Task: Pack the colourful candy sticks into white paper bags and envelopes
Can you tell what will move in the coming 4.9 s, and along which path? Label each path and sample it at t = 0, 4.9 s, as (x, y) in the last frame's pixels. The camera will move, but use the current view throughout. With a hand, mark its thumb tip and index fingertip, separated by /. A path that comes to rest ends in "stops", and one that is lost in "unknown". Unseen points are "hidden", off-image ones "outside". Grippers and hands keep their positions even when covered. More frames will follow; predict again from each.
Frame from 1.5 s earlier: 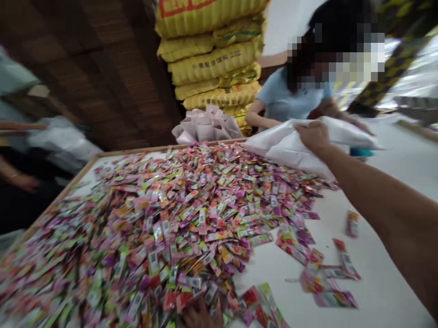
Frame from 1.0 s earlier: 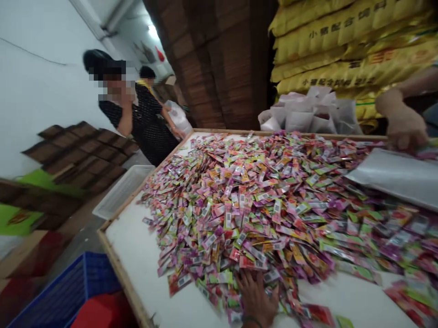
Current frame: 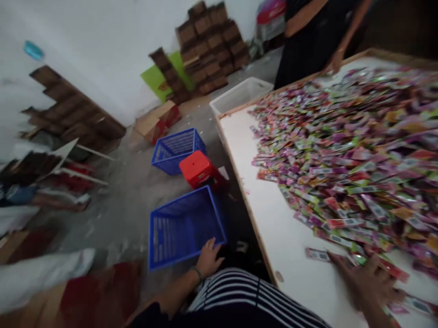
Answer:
left hand: (223, 262)/(221, 247) (235, 112)/(237, 118)
right hand: (336, 252)/(375, 255) (315, 161)/(325, 155)

